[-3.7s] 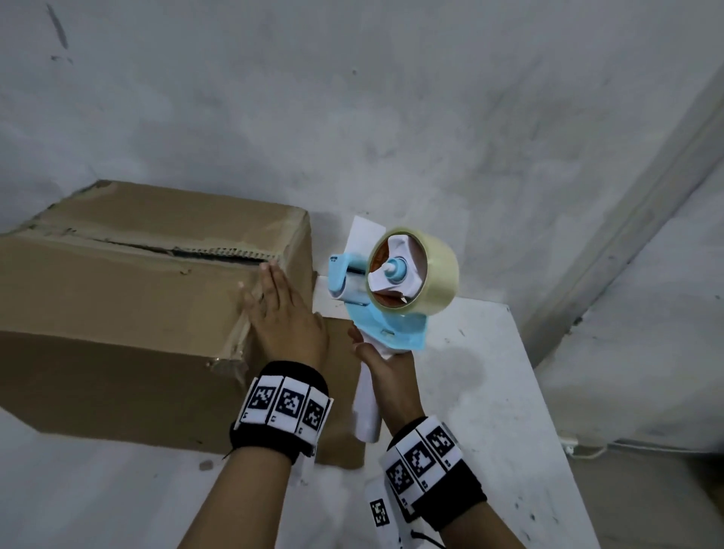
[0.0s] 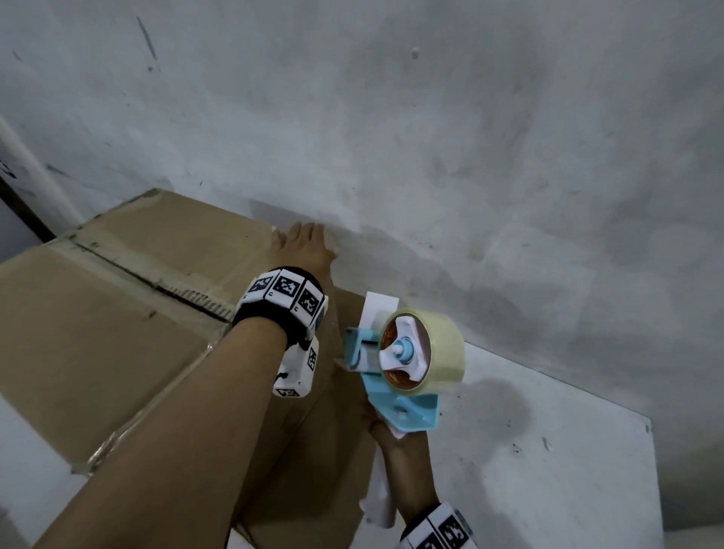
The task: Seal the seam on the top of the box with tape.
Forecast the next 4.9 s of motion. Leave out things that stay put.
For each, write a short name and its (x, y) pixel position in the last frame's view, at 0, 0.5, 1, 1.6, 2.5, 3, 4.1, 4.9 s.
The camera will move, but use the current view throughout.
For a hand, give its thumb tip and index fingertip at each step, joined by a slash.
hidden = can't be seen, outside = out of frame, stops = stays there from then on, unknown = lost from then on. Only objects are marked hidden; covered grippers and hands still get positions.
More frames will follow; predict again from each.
blue and white tape dispenser with clear tape roll: hidden hidden (326, 451) outside outside outside outside outside

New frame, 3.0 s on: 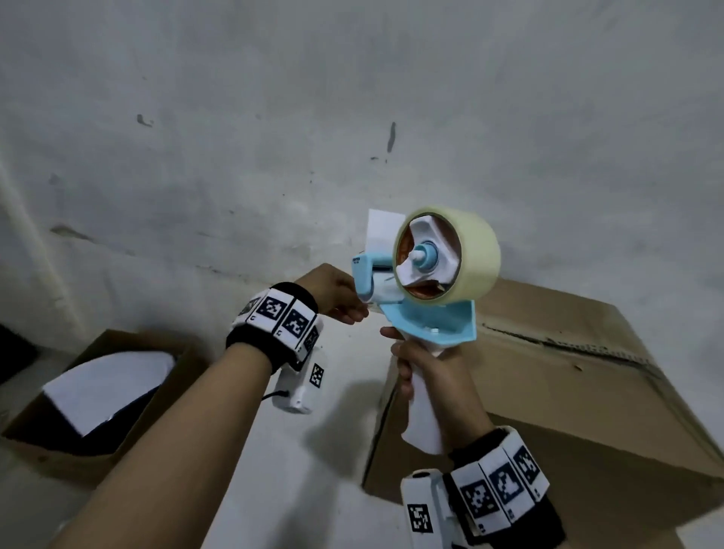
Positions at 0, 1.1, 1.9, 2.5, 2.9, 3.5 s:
blue and white tape dispenser with clear tape roll: (425, 299) (439, 276) (440, 267) (442, 291) (436, 290) (436, 288)
left hand: (357, 301)/(365, 299) (407, 237)/(402, 220) (425, 250)/(426, 234) (428, 261)/(426, 250) (421, 243)/(428, 248) (425, 264)/(438, 266)
right hand: (394, 348)/(385, 333) (399, 325)/(389, 311) (401, 297)/(399, 299) (401, 321)/(397, 319) (392, 316)/(394, 317) (402, 319)/(392, 317)

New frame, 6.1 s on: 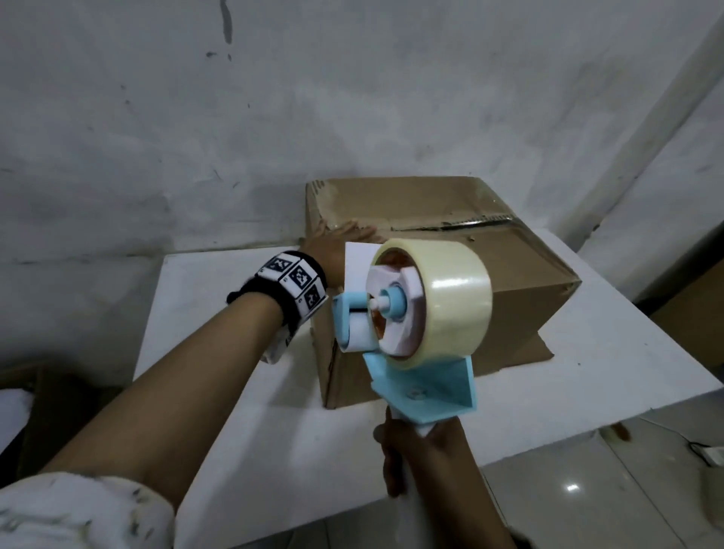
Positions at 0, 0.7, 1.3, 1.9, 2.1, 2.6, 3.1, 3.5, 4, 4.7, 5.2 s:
blue and white tape dispenser with clear tape roll: (412, 355) (431, 375) (389, 460) (509, 303) (459, 231) (392, 227) (383, 233) (384, 234) (382, 237) (378, 239) (386, 240)
left hand: (367, 263)/(368, 229) (381, 264)/(381, 235) (378, 256)/(377, 230) (347, 249)/(348, 267) (352, 302)/(348, 289) (351, 324)/(337, 301) (338, 320)/(337, 312) (332, 305)/(327, 286) (364, 359)/(333, 310) (344, 303)/(353, 281) (369, 309)/(360, 290)
right hand: (366, 433)/(377, 472) (400, 443)/(415, 449) (358, 497)/(365, 496) (461, 357)/(480, 367) (412, 280)/(414, 265) (361, 260)/(361, 262) (349, 264)/(350, 271) (348, 264)/(348, 274) (348, 268)/(356, 279) (351, 270)/(352, 273) (356, 274)/(357, 273)

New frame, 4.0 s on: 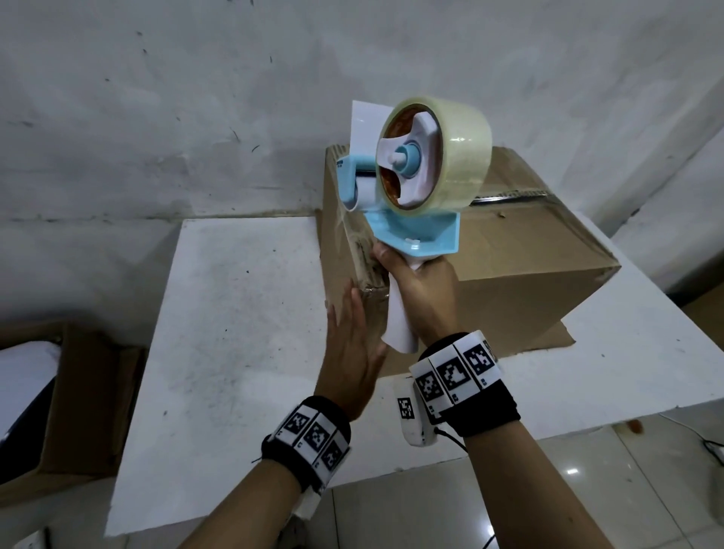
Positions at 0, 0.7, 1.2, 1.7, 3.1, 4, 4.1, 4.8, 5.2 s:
blue and white tape dispenser with clear tape roll: (412, 208) (407, 210) (418, 211) (417, 212) (424, 205) (383, 178) (382, 178) (390, 177) (383, 164)
left hand: (384, 337)/(355, 284) (367, 278)/(376, 255) (392, 285)/(383, 265) (372, 285)/(379, 256) (362, 229)/(372, 203) (358, 199)/(361, 174) (360, 195)/(365, 171) (351, 164)/(346, 158) (338, 164)/(331, 151)
right hand: (373, 240)/(380, 253) (376, 243)/(377, 246) (383, 247)/(383, 246) (383, 246)/(386, 241) (384, 236)/(387, 233) (343, 196)/(358, 186) (339, 206)/(352, 192) (348, 201)/(364, 190) (343, 202)/(362, 175)

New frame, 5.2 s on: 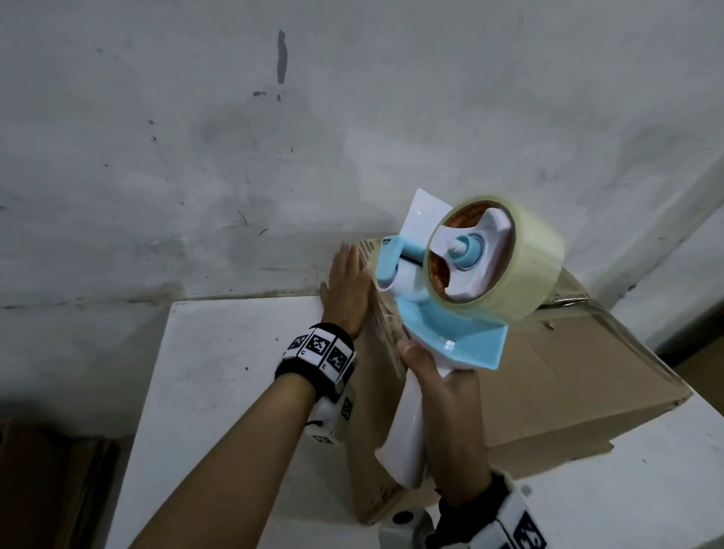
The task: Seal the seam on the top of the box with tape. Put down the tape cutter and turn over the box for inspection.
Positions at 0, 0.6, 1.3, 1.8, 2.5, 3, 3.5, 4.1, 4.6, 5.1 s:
blue and white tape dispenser with clear tape roll: (455, 303) (459, 310) (452, 311) (453, 303) (496, 319) outside (712, 375) (651, 397) (623, 377) (642, 388)
left hand: (367, 264)/(355, 246) (353, 251)/(360, 249) (357, 240)/(368, 240) (390, 285)/(382, 258) (441, 367)/(425, 320) (561, 430)/(485, 390) (601, 416)/(566, 393) (678, 407)/(662, 367) (642, 397)/(656, 362) (684, 403)/(669, 361)
right hand: (408, 348)/(425, 310) (409, 355)/(417, 322) (392, 352)/(417, 335) (400, 335)/(427, 306) (452, 373)/(442, 369) outside outside/(715, 405) (662, 417)/(653, 426) (640, 395)/(638, 401) (670, 418)/(617, 376)

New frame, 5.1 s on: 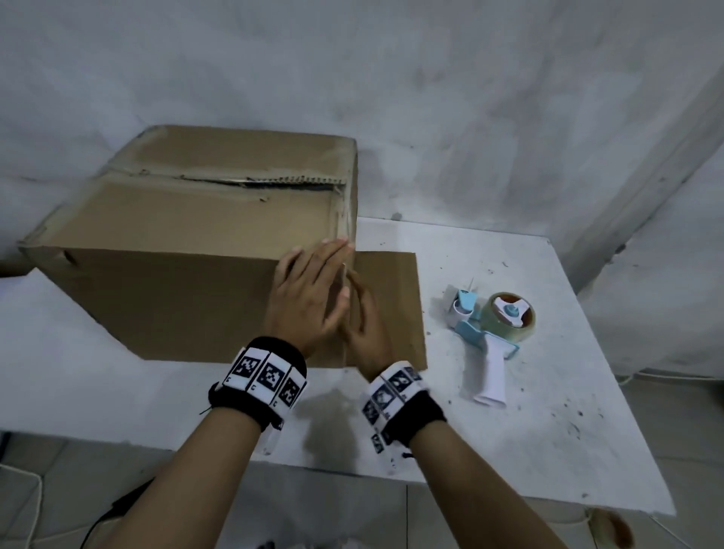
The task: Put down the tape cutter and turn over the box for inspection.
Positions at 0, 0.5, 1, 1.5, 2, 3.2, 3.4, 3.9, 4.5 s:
brown cardboard box: (209, 243) (223, 249) (217, 234) (216, 198) (217, 173) (195, 212) (193, 213) (198, 217) (177, 223)
left hand: (344, 286)/(345, 242) (93, 268)/(33, 254) (87, 276)/(30, 241) (85, 189)/(39, 150) (116, 253)/(53, 194) (73, 220)/(14, 182) (75, 238)/(35, 210) (81, 256)/(37, 230) outside
right hand: (328, 300)/(347, 271) (313, 304)/(335, 286) (322, 280)/(352, 259) (273, 250)/(314, 205) (312, 275)/(328, 198) (266, 288)/(267, 204) (253, 260)/(280, 186) (287, 252)/(317, 200) (321, 229)/(321, 199)

